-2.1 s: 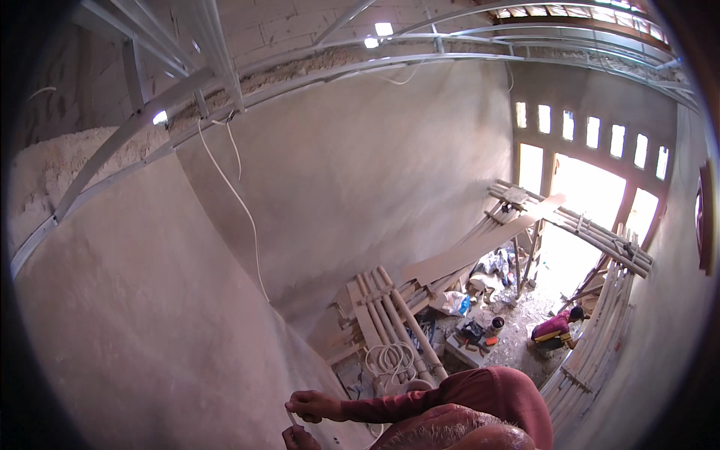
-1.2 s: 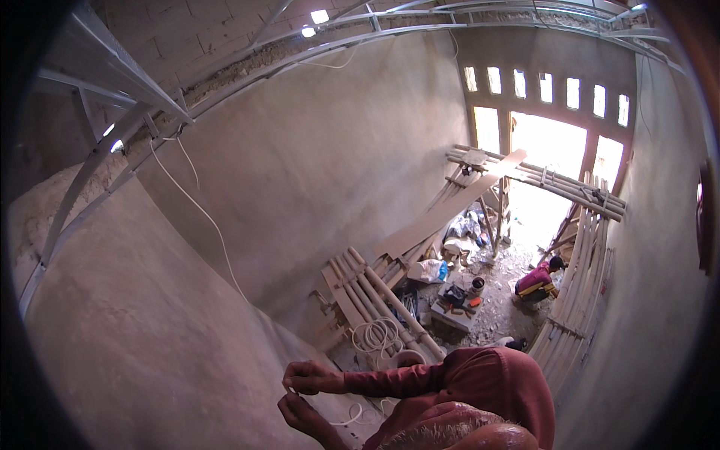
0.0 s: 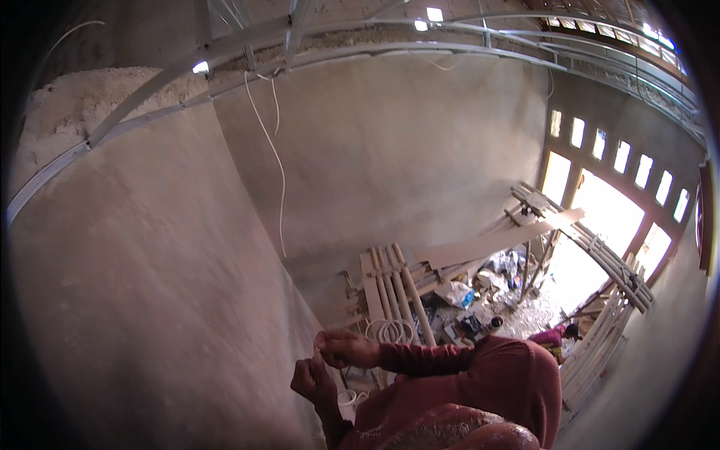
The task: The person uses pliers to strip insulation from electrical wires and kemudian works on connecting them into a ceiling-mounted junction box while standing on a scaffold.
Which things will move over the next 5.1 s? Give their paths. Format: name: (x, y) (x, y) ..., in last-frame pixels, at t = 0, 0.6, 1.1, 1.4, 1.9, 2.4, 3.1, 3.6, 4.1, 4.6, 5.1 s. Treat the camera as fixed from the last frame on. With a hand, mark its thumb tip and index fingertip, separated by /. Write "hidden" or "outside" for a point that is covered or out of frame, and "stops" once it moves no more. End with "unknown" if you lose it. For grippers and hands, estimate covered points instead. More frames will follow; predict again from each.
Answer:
white electrical cable with grey core: (347, 403) (355, 381) (356, 378) (359, 369) (356, 378) (345, 384) (311, 388) (339, 376) (346, 340) (343, 347) (336, 341)
strip of white cable sheath: hidden hidden hidden hidden hidden hidden hidden (314, 311) (320, 286) (289, 254) (299, 284)
left hand: (314, 357)/(316, 366) (307, 348)/(318, 356) (322, 333)/(332, 339) (309, 329)/(314, 329) (327, 341)/(328, 350) (307, 333)/(308, 340) (224, 337)/(239, 340) (294, 323)/(305, 337) (303, 326)/(300, 314) (270, 284)/(281, 290) (295, 283)/(306, 296)
right hand: (322, 344)/(320, 350) (333, 341)/(329, 347) (343, 336)/(338, 339) (351, 332)/(344, 337) (346, 335)/(348, 339) (335, 325)/(334, 344) (305, 355)/(317, 370) (327, 311)/(312, 318) (320, 288)/(306, 301) (290, 254)/(278, 264) (291, 257)/(291, 263)

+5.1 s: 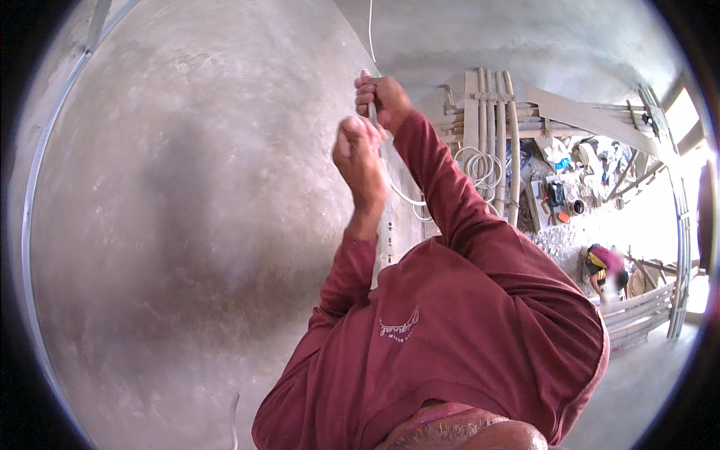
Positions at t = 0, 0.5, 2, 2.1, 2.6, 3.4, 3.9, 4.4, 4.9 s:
white electrical cable with grey core: (401, 195) (401, 176) (438, 277) (434, 284) (426, 275) (367, 224) (337, 218) (356, 231) (362, 230)
orange-handled pliers: hidden hidden (476, 231) (476, 231) (478, 229) (388, 137) (348, 134) (341, 138) (338, 138)
strip of white cable sheath: (371, 107) (389, 89) (448, 291) (448, 294) (444, 286) (332, 171) (291, 107) (314, 92) (318, 101)
left hand: (349, 119)/(367, 134) (370, 150)/(360, 131) (442, 300)/(443, 302) (442, 301)/(443, 304) (438, 293)/(439, 297) (333, 204)/(335, 205) (293, 160)/(292, 158) (308, 140)/(309, 142) (311, 145)/(310, 149)
right hand: (363, 73)/(362, 80) (399, 46)/(391, 56) (483, 233)/(486, 232) (480, 233)/(483, 228) (480, 230)/(484, 228) (397, 157)/(381, 145) (376, 171)/(346, 150) (373, 165)/(350, 153) (377, 159)/(348, 150)

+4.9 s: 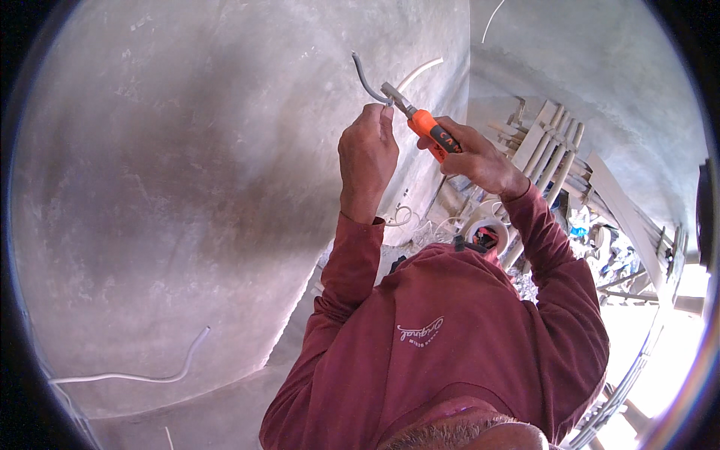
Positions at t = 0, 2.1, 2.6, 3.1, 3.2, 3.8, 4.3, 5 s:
white electrical cable with grey core: (394, 223) (345, 181) (362, 197) hidden hidden hidden (433, 191) (401, 268)
orange-handled pliers: (420, 120) (609, 168) hidden hidden hidden hidden (634, 229) (482, 156)
strip of white cable sheath: (419, 71) (381, 162) (399, 176) (355, 184) (359, 178) (386, 141) (458, 71) (495, 65)
left hand: (388, 112)/(383, 114) (368, 183)/(365, 177) (379, 194)/(381, 201) (361, 189)/(361, 192) (367, 179)/(365, 181) (394, 158)/(386, 149) (392, 85)/(400, 102) (410, 115)/(406, 137)
right hand: (447, 167)/(422, 137) (598, 187)/(597, 188) unknown

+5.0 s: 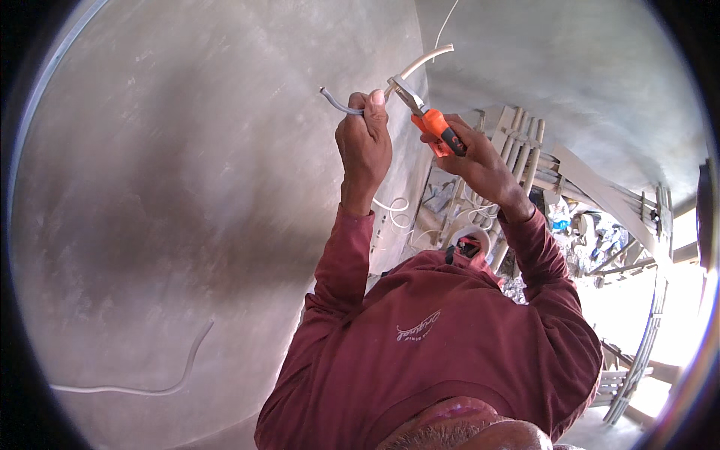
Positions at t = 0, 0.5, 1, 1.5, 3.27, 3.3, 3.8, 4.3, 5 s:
white electrical cable with grey core: (386, 207) (398, 211) (388, 199) (374, 126) (372, 232) (372, 232) (372, 226) (373, 234) (376, 232)
orange-handled pliers: (429, 119) (422, 111) (409, 129) (408, 163) (409, 174) (409, 174) (400, 182) (409, 204) (408, 180)
strip of white cable sheath: (423, 58) (427, 68) (420, 92) (419, 126) (410, 142) (410, 141) (398, 150) (409, 187) (411, 171)
left hand: (376, 94)/(376, 115) (385, 89)/(381, 100) (377, 107)/(373, 119) (382, 135)/(377, 141) (372, 143)/(372, 156) (371, 143)/(372, 157) (371, 157)/(366, 168) (348, 177)/(356, 166) (347, 174)/(353, 167)
right hand: (446, 164)/(428, 137) (444, 151)/(428, 124) (411, 153)/(418, 146) (404, 177)/(405, 170) (408, 191)/(415, 188) (409, 191)/(415, 187) (398, 194)/(399, 186) (403, 212)/(406, 217) (415, 186)/(403, 184)

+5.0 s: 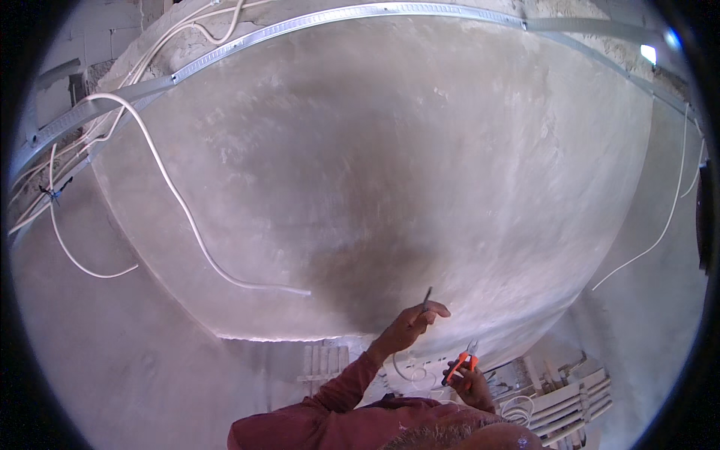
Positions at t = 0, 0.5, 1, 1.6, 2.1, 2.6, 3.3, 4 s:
white electrical cable with grey core: (399, 371) (403, 348) (406, 326) (391, 322) (381, 337) (386, 343) (395, 346) (407, 346)
orange-handled pliers: (466, 361) (476, 365) (495, 311) (481, 294) (466, 307) (463, 325) (469, 306) (466, 309)
strip of white cable sheath: (477, 357) (487, 351) (508, 283) (499, 255) (470, 281) hidden hidden hidden
left hand: (431, 319)/(441, 319) (408, 256)/(413, 246) (402, 234)/(413, 215) (397, 251)/(409, 245) (411, 253)/(423, 243) (426, 265)/(433, 258) (426, 286)/(436, 274) (433, 280)/(440, 270)
right hand: (464, 371)/(461, 360) (475, 376)/(478, 369) (487, 335)/(486, 317) (480, 320)/(480, 294) (459, 336)/(455, 324) (449, 357)/(451, 335) (463, 329)/(475, 309) (451, 330)/(469, 310)

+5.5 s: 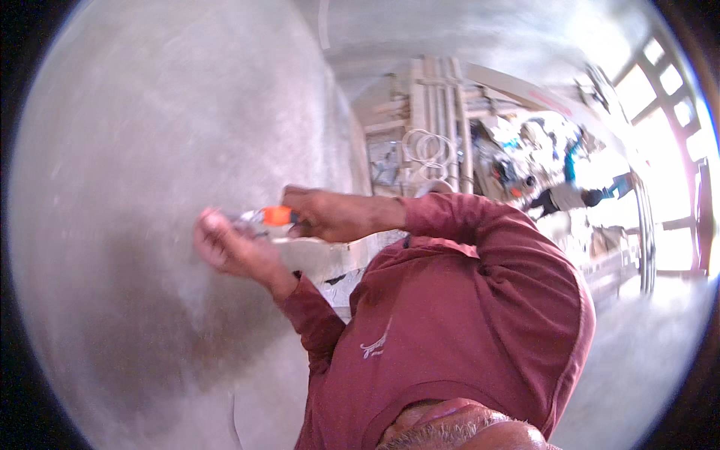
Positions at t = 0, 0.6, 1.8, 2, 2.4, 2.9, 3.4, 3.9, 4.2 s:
white electrical cable with grey core: (245, 229) (201, 238) (356, 238) (316, 246) (308, 246) (306, 244) (307, 246) (310, 249) (313, 247)
orange-handled pliers: (272, 216) (297, 211) (270, 127) (300, 115) (301, 156) (304, 149) (301, 156) (300, 143) (297, 148)
left hand: (207, 217)/(211, 209) (191, 237)/(197, 225) (274, 185)/(268, 166) (252, 181)/(260, 167) (242, 178)/(244, 167) (247, 175)/(243, 167) (244, 180)/(244, 170) (237, 172)/(242, 160) (235, 172)/(244, 166)
right hand: (297, 237)/(290, 221) (312, 236)/(319, 219) (281, 169)/(265, 140) (309, 157)/(291, 135) (320, 183)/(299, 150) (323, 180)/(307, 152) (322, 185)/(307, 159) (327, 142)/(318, 133) (323, 150)/(318, 141)

